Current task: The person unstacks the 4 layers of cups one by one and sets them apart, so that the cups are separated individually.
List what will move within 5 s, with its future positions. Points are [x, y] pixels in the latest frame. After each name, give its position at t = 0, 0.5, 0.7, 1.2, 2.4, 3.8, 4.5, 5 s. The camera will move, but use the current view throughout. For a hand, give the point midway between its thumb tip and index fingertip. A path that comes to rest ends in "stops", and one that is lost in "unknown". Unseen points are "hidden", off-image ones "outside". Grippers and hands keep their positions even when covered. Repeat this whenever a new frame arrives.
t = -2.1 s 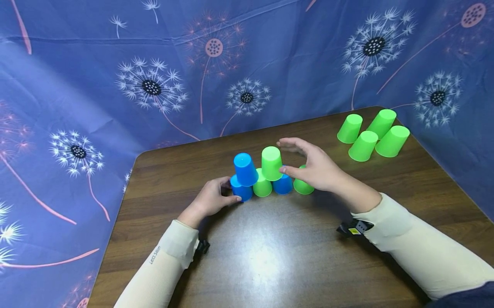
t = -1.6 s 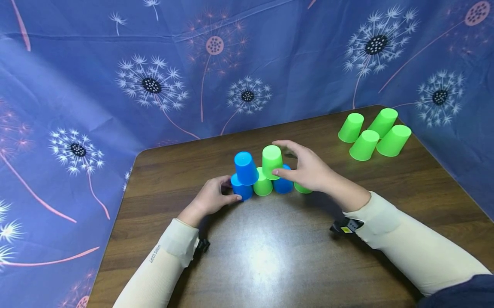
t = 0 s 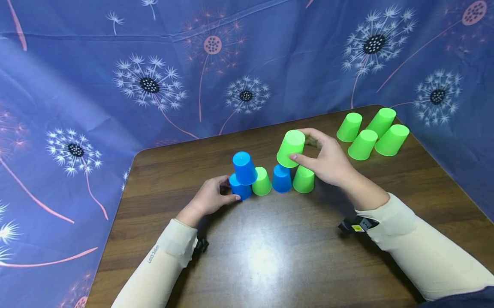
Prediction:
green plastic cup: [291, 149] [297, 147] [302, 145] [318, 143] [368, 141] [405, 151] [399, 155] [393, 158]
right hand: [297, 145] [304, 143] [310, 141] [326, 139] [382, 133] [425, 144] [419, 148] [418, 150]

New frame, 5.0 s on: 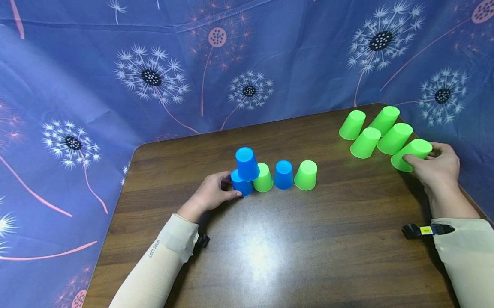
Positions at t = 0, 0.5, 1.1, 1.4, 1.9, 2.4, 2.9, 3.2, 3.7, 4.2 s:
right hand: [423, 149] [426, 142] [406, 119] [358, 126] [297, 144] [268, 153] [253, 162] [250, 162] [250, 162] [255, 157]

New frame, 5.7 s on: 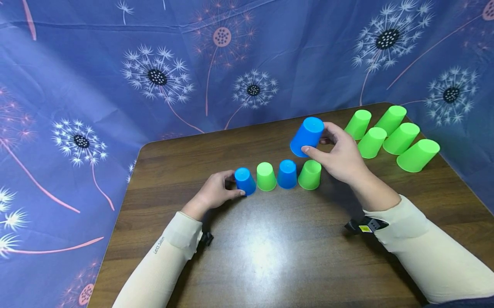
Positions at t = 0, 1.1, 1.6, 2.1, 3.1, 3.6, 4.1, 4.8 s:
blue plastic cup: [307, 137] [347, 138] [363, 145] [375, 152] [385, 161] stops
right hand: [314, 136] [356, 138] [370, 147] [384, 157] [396, 162] [398, 162] [399, 163] [404, 152]

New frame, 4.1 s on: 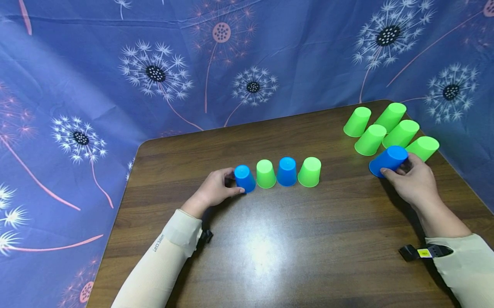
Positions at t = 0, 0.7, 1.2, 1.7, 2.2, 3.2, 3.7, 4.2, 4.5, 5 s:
green plastic cup: [310, 172] [310, 172] [310, 172] [310, 172] [310, 172] [310, 170] [319, 165] [339, 161] [353, 160] [376, 165]
right hand: [398, 161] [404, 150] [383, 139] [335, 150] [319, 162] [317, 166] [328, 160] [351, 157] [365, 155] [389, 161]

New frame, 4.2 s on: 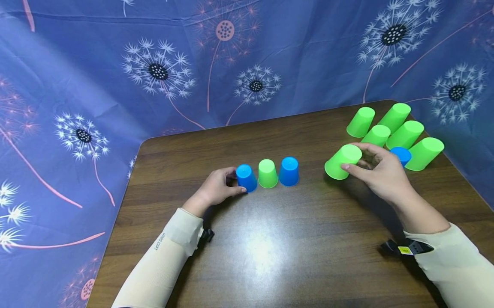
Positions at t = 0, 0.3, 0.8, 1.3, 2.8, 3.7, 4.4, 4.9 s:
green plastic cup: [343, 162] [357, 161] [380, 166] [394, 176] [426, 184] stops
right hand: [354, 157] [369, 156] [393, 162] [407, 171] [439, 178] [432, 151] [332, 160] [311, 165]

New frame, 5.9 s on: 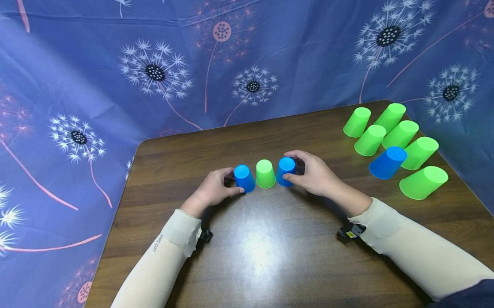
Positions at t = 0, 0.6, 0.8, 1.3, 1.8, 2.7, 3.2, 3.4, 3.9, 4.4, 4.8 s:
blue plastic cup: [286, 171] [291, 169] [299, 169] [322, 170] [348, 176] [378, 183] [389, 185] [391, 185] [391, 186] [384, 180] [384, 180]
right hand: [290, 167] [297, 164] [305, 163] [330, 164] [359, 169] [392, 177] [403, 178] [406, 178] [407, 178] [409, 169] [362, 161]

